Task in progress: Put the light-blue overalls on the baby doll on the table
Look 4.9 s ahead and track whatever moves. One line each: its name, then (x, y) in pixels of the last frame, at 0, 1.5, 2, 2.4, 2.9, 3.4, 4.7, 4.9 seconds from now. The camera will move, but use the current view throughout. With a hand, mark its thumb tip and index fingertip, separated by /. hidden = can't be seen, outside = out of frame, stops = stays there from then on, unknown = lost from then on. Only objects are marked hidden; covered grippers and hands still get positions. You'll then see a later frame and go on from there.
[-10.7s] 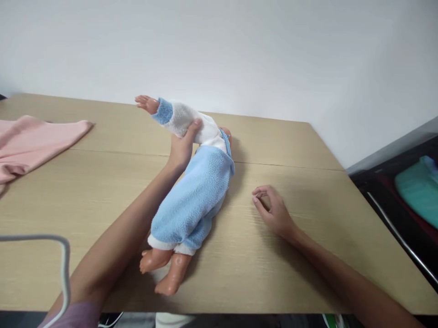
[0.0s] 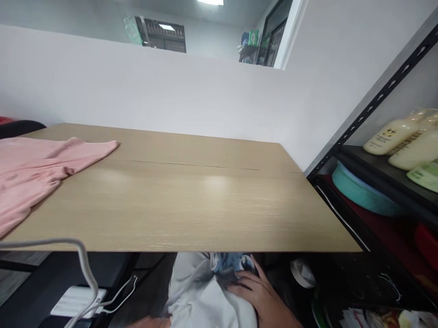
baby doll in white clothes: (209, 305) (241, 299) (215, 239) (218, 211) (218, 201) (218, 188) (217, 182) (217, 182)
right hand: (237, 324)/(224, 292) (271, 327)/(253, 236) (245, 223)/(238, 208) (239, 191)/(234, 191) (240, 188)/(237, 190) (243, 187)/(244, 185) (242, 190)/(245, 188) (242, 190)/(245, 190)

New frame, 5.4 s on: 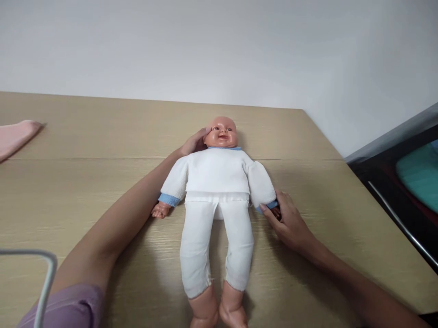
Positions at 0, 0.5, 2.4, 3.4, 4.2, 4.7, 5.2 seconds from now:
baby doll in white clothes: (218, 188) (218, 186) (195, 277) stops
light-blue overalls: hidden hidden (257, 298) outside hidden (255, 265) (244, 240)
left hand: (212, 127)/(223, 133) (213, 127)/(222, 134) (240, 311)/(235, 298) unknown
right hand: (262, 204)/(264, 197) (261, 203)/(263, 189) (271, 261)/(271, 260) unknown

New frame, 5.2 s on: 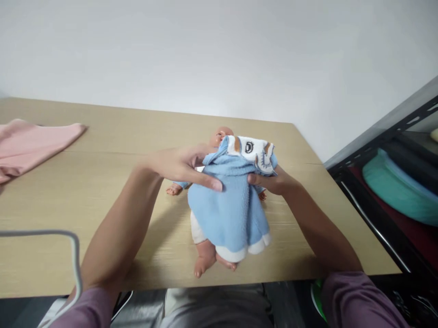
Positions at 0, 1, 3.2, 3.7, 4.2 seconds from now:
light-blue overalls: (233, 193) (242, 185) (224, 277) (221, 273) (221, 267)
left hand: (227, 189)/(228, 178) (229, 179)/(216, 182) (200, 263)/(199, 249) (199, 266)/(198, 242) (193, 255)/(192, 233)

